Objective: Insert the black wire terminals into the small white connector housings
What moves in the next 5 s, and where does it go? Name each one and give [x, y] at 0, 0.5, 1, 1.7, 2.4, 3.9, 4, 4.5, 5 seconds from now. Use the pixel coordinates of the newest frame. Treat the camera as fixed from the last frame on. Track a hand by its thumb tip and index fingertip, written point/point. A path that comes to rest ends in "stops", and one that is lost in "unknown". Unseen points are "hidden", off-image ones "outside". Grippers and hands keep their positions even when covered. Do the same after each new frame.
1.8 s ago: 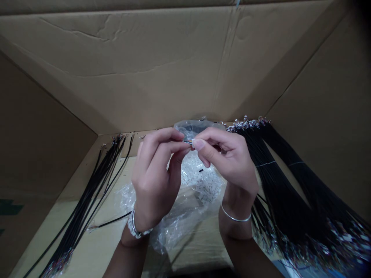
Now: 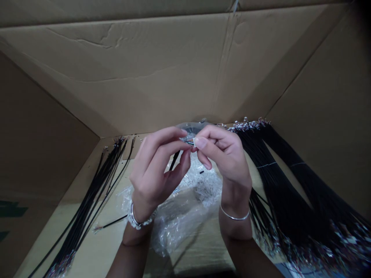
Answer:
black cable with wire terminals: [174, 161] [174, 160] [172, 158] [172, 158] [172, 159] [170, 160] [170, 160] [171, 155] [110, 224]
small white connector housing: [195, 141] [194, 142] [192, 141] [192, 140] [192, 141] [192, 144] [192, 144] [190, 143] [184, 139]
left hand: [188, 148]/[192, 147] [186, 147]/[191, 148] [185, 146]/[187, 146] [184, 148]/[186, 147] [185, 150]/[186, 148] [185, 148]/[190, 147] [184, 148]/[190, 147] [183, 147]/[185, 146] [175, 145]/[170, 140]
right hand: [194, 140]/[197, 154] [191, 147]/[187, 139] [189, 148]/[185, 137] [188, 146]/[186, 135] [188, 148]/[187, 135] [190, 148]/[185, 139] [191, 148]/[185, 139] [187, 147]/[183, 137] [186, 142]/[183, 138]

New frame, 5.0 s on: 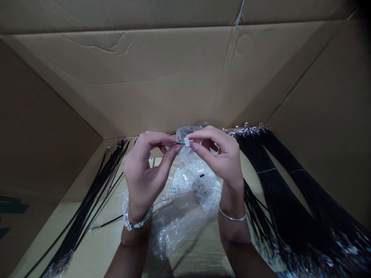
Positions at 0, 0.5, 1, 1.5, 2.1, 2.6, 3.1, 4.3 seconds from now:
black cable with wire terminals: [116, 220] [121, 219] [176, 153] [176, 152] [177, 155] [178, 160] [176, 162] [178, 158]
small white connector housing: [187, 142] [184, 132] [191, 136] [191, 137] [195, 140] [195, 142] stops
left hand: [178, 147]/[174, 143] [179, 142]/[186, 140] [187, 146]/[189, 143] [188, 146]/[191, 144] [188, 152]/[193, 151] [189, 155]/[192, 153] [191, 156]/[193, 156] [188, 151]/[190, 151]
right hand: [189, 145]/[186, 141] [190, 139]/[190, 145] [192, 140]/[194, 148] [195, 138]/[196, 144] [195, 137]/[197, 152] [195, 140]/[195, 152] [194, 142]/[199, 155] [195, 141]/[198, 155]

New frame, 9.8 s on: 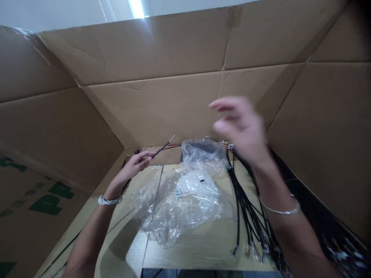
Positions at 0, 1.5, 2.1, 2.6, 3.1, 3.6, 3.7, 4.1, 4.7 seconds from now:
black cable with wire terminals: [155, 154] [144, 166] [142, 175] [143, 166] [143, 164] [142, 164] [142, 164] [138, 167] [135, 167]

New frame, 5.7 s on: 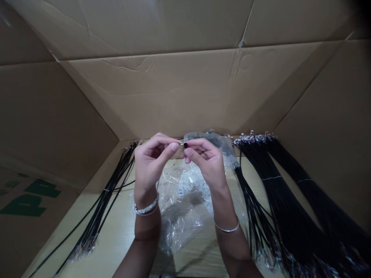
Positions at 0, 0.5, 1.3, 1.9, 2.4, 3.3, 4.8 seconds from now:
black cable with wire terminals: [125, 185] [128, 184] [129, 184] [128, 184] [127, 180] [124, 179] [131, 167]
left hand: [179, 144]/[178, 146] [183, 144]/[181, 145] [183, 145]/[182, 147] [183, 146]/[180, 147] [181, 146]/[181, 148] [180, 151]/[183, 151] [186, 158]/[182, 158]
right hand: [183, 149]/[185, 143] [184, 148]/[186, 145] [186, 149]/[188, 147] [185, 151]/[187, 148] [186, 149]/[186, 148] [188, 150]/[186, 149] [190, 148]/[193, 157]

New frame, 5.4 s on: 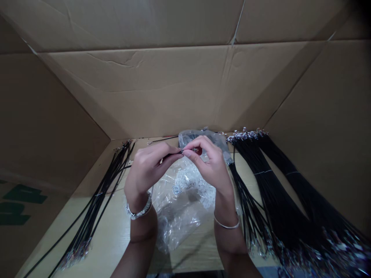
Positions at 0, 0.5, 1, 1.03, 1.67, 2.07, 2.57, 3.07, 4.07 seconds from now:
black cable with wire terminals: [125, 168] [124, 180] [126, 182] [126, 184] [117, 194] [118, 197] [118, 192] [117, 193] [115, 194]
left hand: [182, 157]/[179, 156] [186, 160]/[184, 149] [192, 159]/[191, 150] [193, 160]/[192, 151] [185, 160]/[180, 165] [180, 149]/[178, 156] [175, 144]/[172, 151] [176, 144]/[172, 152] [174, 143]/[175, 145]
right hand: [183, 151]/[186, 154] [186, 149]/[193, 164] [196, 145]/[204, 161] [196, 145]/[203, 161] [195, 143]/[201, 158] [186, 157]/[187, 177] [194, 140]/[196, 137] [193, 132]/[193, 129] [183, 138]/[180, 138]

